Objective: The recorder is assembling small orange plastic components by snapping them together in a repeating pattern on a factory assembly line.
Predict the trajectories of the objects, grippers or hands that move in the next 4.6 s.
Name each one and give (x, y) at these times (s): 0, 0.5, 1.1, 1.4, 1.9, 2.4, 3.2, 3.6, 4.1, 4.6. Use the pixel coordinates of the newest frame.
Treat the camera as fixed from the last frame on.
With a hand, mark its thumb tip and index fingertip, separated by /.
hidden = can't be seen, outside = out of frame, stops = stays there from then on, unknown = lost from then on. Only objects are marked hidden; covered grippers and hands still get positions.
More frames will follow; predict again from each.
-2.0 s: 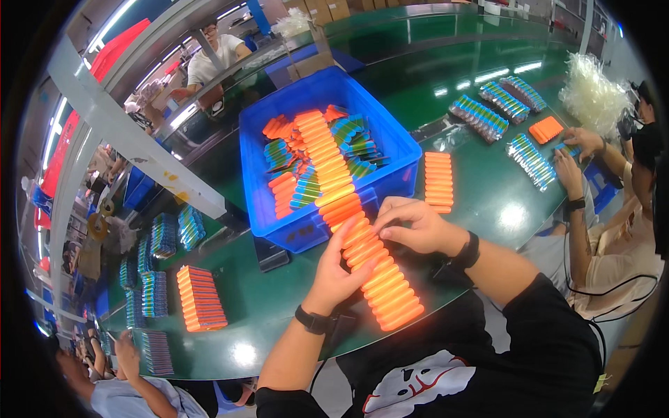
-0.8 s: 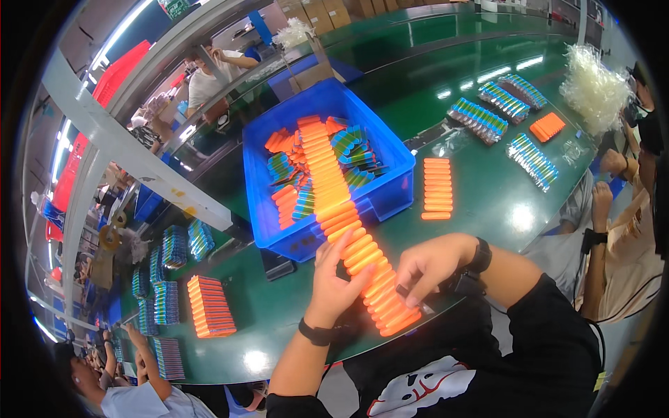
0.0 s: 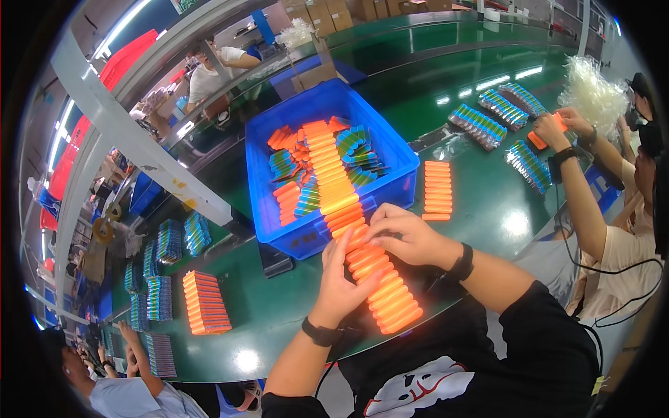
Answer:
long strip of linked orange packets: (337, 196) (338, 194) (338, 194) (337, 193) (335, 188) (350, 213) (340, 202) (338, 200) (337, 197) (347, 205)
small black cutting blade: hidden hidden hidden hidden (396, 207) (413, 277) (381, 230) (381, 237) (381, 244) (390, 258)
left hand: (379, 274)/(351, 228) (378, 274)/(351, 228) (377, 275)/(348, 228) (375, 274)/(348, 227) (372, 274)/(348, 228) (373, 295)/(360, 244) (380, 263)/(360, 224) (378, 265)/(353, 220) (373, 266)/(356, 224) (387, 305)/(372, 249)
right hand: (375, 245)/(366, 240) (370, 249)/(361, 244) (370, 249)/(362, 245) (377, 239)/(371, 236) (389, 217)/(385, 221) (411, 296)/(412, 302) (386, 229)/(379, 228) (377, 247)/(368, 243) (379, 240)/(374, 249) (393, 263)/(391, 264)

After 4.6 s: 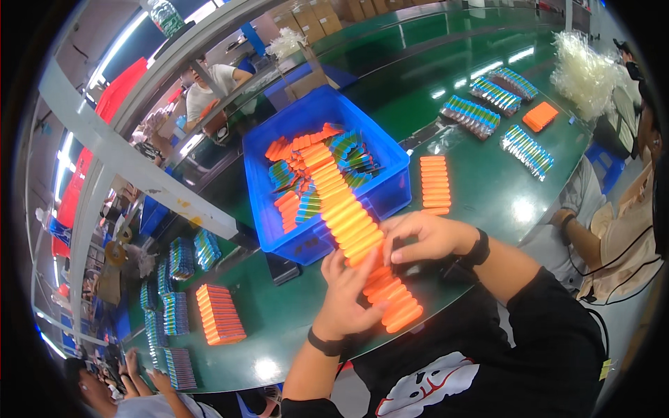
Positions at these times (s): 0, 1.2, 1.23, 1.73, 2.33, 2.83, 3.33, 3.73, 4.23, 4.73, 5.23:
long strip of linked orange packets: (343, 209) (330, 200) (330, 200) (337, 206) (343, 226) (335, 215) (331, 205) (330, 201) (345, 210) (359, 229) (348, 240)
small black cutting blade: (389, 256) hidden hidden (389, 259) (421, 300) (408, 271) (394, 242) (382, 219) (391, 270) (423, 292) hidden
left hand: (390, 302)/(371, 249) (378, 270)/(350, 227) (377, 270)/(349, 227) (375, 291)/(360, 250) (369, 268)/(355, 229) (374, 264)/(359, 231) (371, 265)/(355, 228) (369, 265)/(352, 232) (393, 318)/(384, 258) (380, 286)/(365, 241) (365, 275)/(338, 229)
right hand: (392, 261)/(390, 262) (368, 251)/(359, 249) (370, 249)/(361, 247) (386, 254)/(383, 260) (424, 322)/(425, 327) (396, 263)/(397, 267) (371, 252)/(359, 251) (382, 228)/(378, 228) (397, 281)/(395, 281) (423, 314)/(419, 322) (431, 322)/(428, 327)

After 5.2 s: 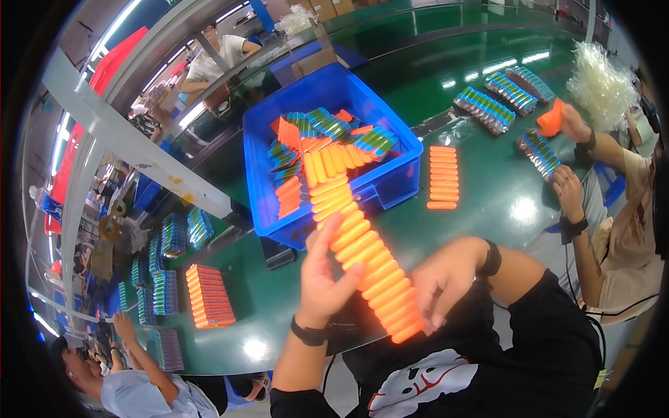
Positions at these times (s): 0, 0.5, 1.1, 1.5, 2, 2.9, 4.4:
long strip of linked orange packets: (350, 230) (352, 218) (339, 188) (341, 192) (330, 149) (367, 91) (475, 146)
small black cutting blade: hidden hidden hidden hidden (364, 141) (432, 89) hidden
left hand: (365, 268)/(340, 217) (373, 259)/(351, 217) (373, 260)/(352, 217) (370, 267)/(349, 219) (344, 179)/(326, 129) (304, 71)/(300, 53) (385, 199)/(391, 156)
right hand: (430, 324)/(426, 329) (430, 316)/(432, 321) (371, 247)/(360, 242) (376, 227)/(372, 225) (361, 130)/(351, 142) (437, 73)/(423, 89) (622, 172)/(603, 184)

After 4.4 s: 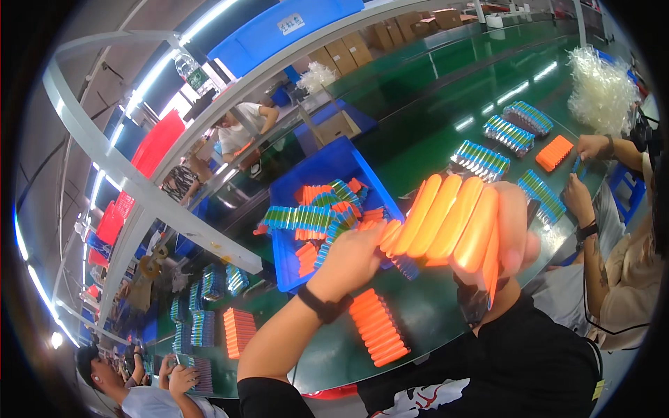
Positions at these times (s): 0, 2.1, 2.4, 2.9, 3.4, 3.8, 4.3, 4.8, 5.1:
long strip of linked orange packets: (434, 222) (318, 239) (310, 260) (337, 247) (360, 258) (356, 268) (339, 266) (347, 267) (351, 264)
small black cutting blade: hidden (351, 259) (327, 270) (294, 284) (346, 297) (346, 300) (329, 295) (317, 309) (310, 307)
left hand: (383, 260)/(386, 224) (278, 204)/(266, 188) (179, 252)/(181, 231) (222, 321)/(223, 302) (236, 351)/(238, 332) (242, 368)/(242, 348) (255, 378)/(254, 356) (272, 387)/(270, 363) (284, 387)/(280, 361)
right hand: (531, 250)/(506, 263) (350, 262)/(352, 271) (317, 263)/(326, 268) (293, 302)/(296, 304) (346, 312)/(361, 308) (343, 317)/(353, 310) (327, 313)/(338, 310) (317, 325)/(327, 324) (309, 327)/(317, 325)

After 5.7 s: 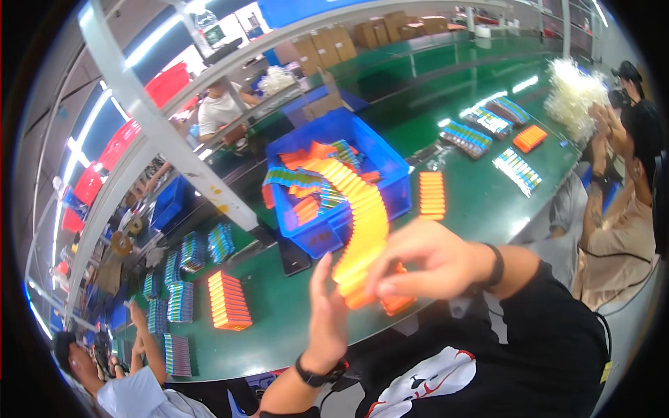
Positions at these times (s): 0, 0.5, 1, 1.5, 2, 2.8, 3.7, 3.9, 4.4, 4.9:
long strip of linked orange packets: (366, 214) (351, 218) (354, 212) (348, 194) (351, 198) (345, 211) (344, 199) (347, 201) (344, 214) (338, 206)
small black cutting blade: hidden hidden hidden hidden (387, 235) (410, 275) (393, 247) (389, 240) (403, 274) hidden
left hand: (321, 297)/(327, 252) (377, 257)/(365, 217) (376, 255)/(367, 227) (376, 263)/(357, 227) (383, 287)/(371, 241) (376, 262)/(363, 229) (380, 275)/(364, 235) (388, 291)/(379, 248) (375, 261)/(364, 229) (376, 258)/(353, 224)
right hand: (382, 292)/(369, 286) (413, 293)/(411, 302) (412, 280)/(419, 285) (373, 244)/(364, 240) (388, 237)/(387, 242) (416, 289)/(423, 291) (382, 232)/(379, 233) (390, 248)/(390, 251) (406, 289)/(414, 293) (376, 237)/(368, 235)

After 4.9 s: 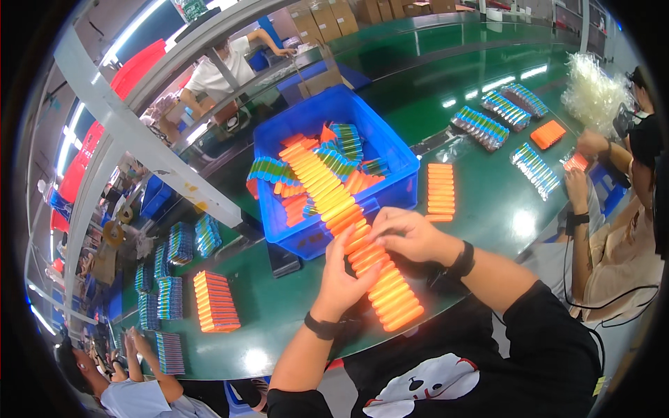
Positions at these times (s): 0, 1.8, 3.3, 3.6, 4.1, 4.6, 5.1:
long strip of linked orange packets: (334, 204) (335, 198) (352, 224) (352, 225) (346, 203) (359, 214) (366, 209)
small black cutting blade: hidden hidden hidden hidden hidden (393, 258) (383, 237)
left hand: (377, 265)/(352, 225) (378, 271)/(354, 227) (371, 265)/(354, 226) (372, 263)/(355, 230) (372, 263)/(352, 226) (390, 301)/(371, 246) (369, 267)/(342, 229)
right hand: (377, 244)/(369, 241) (372, 248)/(363, 244) (425, 320)/(426, 324) (400, 252)/(394, 257) (381, 234)/(376, 230) (391, 270)/(391, 272) (382, 234)/(375, 240)

